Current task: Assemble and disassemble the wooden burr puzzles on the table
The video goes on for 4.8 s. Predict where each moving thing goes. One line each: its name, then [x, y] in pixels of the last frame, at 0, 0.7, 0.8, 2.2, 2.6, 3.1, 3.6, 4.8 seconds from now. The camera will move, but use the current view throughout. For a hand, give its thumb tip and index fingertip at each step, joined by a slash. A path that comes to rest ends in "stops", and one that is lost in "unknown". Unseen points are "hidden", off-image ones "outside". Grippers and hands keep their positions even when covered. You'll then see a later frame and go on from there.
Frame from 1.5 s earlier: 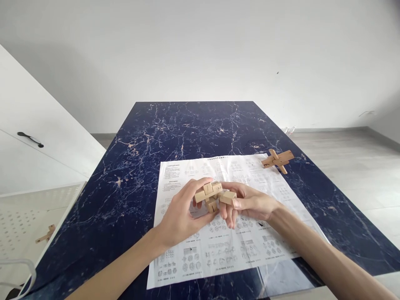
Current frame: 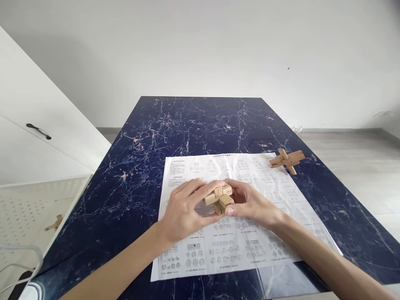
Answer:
chunky wooden block burr puzzle: [220, 199] [221, 201] [220, 200] [218, 194] [220, 198] [217, 200] [215, 199] [294, 182]
left hand: [227, 211]/[223, 186] [227, 214]/[224, 185] [229, 215]/[223, 185] [229, 216]/[221, 182] [235, 229]/[230, 190] [232, 225]/[227, 188] [231, 214]/[227, 182] [211, 180]/[210, 180]
right hand: [222, 214]/[216, 196] [231, 204]/[214, 202] [232, 198]/[213, 200] [224, 189]/[214, 204] [226, 198]/[224, 197] [224, 195]/[240, 210] [224, 191]/[239, 211] [302, 205]/[318, 233]

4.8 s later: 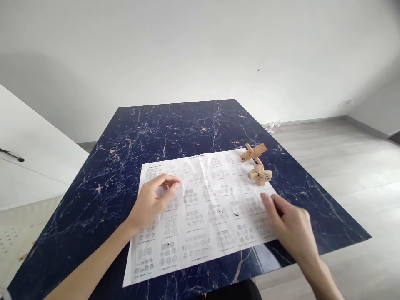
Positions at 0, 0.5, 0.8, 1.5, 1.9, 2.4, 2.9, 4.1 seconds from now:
left hand: [180, 184]/[182, 183] [157, 169]/[156, 170] [157, 170]/[155, 171] [157, 169]/[156, 171] [161, 178]/[162, 176] [166, 187]/[170, 186] [165, 190]/[171, 189] [168, 190]/[172, 188]
right hand: [261, 195]/[277, 219] [249, 211]/[262, 231] [249, 206]/[246, 212] [250, 210]/[242, 209] [249, 211]/[244, 215] [249, 214]/[246, 215] [246, 213]/[246, 214] unknown

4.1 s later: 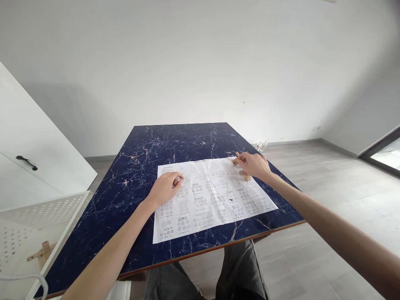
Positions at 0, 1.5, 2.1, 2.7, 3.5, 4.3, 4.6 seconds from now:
left hand: [182, 180]/[183, 181] [199, 201]/[192, 172] [198, 198]/[192, 177] [199, 195]/[194, 171] [203, 195]/[193, 168] stops

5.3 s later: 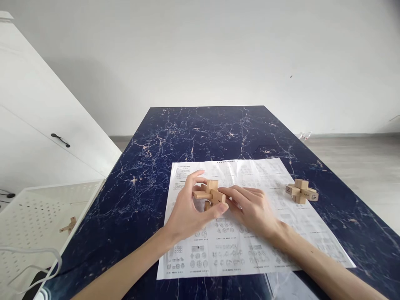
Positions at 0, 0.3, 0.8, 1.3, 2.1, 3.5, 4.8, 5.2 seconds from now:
flat notched wooden slat marked 2: [216, 196] [213, 197] [173, 169] [177, 173] stops
flat notched wooden slat marked 3: [211, 192] [211, 191] [220, 183] [217, 188] [215, 200] [217, 189] [184, 186] [183, 184]
flat slotted wooden slat marked 1: [206, 195] [206, 196] [222, 178] [219, 183] [217, 192] [220, 188] [230, 174] [229, 175]
left hand: [225, 205]/[207, 173] [219, 202]/[205, 173] [185, 171]/[167, 152] [185, 172]/[173, 158] [224, 229]/[219, 174] [220, 191]/[221, 196] [192, 181]/[186, 182] [199, 189]/[181, 158]
right hand: [224, 195]/[220, 193] [224, 195]/[220, 193] [230, 186]/[227, 185] [228, 190]/[225, 190] [227, 196]/[222, 196] [228, 195]/[234, 207] [234, 182]/[241, 192] [233, 183]/[239, 193]

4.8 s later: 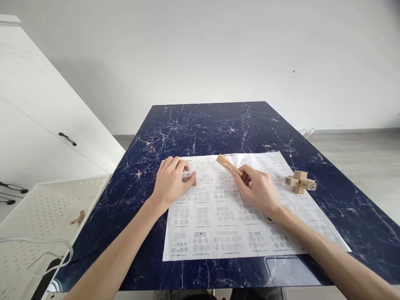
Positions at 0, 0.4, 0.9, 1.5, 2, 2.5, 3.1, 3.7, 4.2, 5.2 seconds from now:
chunky wooden block burr puzzle: [300, 182] [300, 182] [300, 182] [300, 182] [300, 182] [300, 182] [300, 182] [300, 182] [300, 182] [257, 267]
flat notched wooden slat marked 3: [186, 178] [185, 176] [177, 170] stops
flat slotted wooden slat marked 1: [230, 166] [229, 167] [227, 170] [216, 186] [208, 188] [204, 189] [185, 177] [185, 176] [181, 177] [173, 180]
left hand: [193, 173]/[188, 174] [200, 181]/[182, 151] [187, 174]/[171, 149] [226, 203]/[217, 181] [208, 190]/[211, 185] [211, 190]/[210, 185] [196, 175]/[186, 154] [198, 175]/[191, 157] [199, 189]/[198, 175] [236, 290]/[225, 232]
right hand: [233, 173]/[240, 183] [233, 174]/[239, 183] [232, 176]/[239, 186] [224, 183]/[227, 193] [221, 185]/[219, 191] [221, 186]/[220, 193] [221, 186]/[220, 193] [221, 187]/[220, 193] [245, 196]/[240, 197] [277, 277]/[273, 273]

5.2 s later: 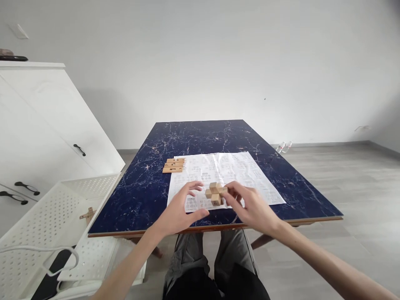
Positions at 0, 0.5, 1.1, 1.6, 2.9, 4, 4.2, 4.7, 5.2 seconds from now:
chunky wooden block burr puzzle: [216, 193] [205, 200] [208, 169] stops
left hand: [206, 209]/[203, 186] [212, 212]/[207, 199] [217, 173]/[206, 171] [216, 178]/[205, 171] [218, 175]/[207, 169] stops
right hand: [223, 192]/[226, 199] [212, 204]/[214, 208] [216, 173]/[215, 175] [211, 173]/[215, 177] [216, 172]/[220, 175] [215, 175]/[213, 177] stops

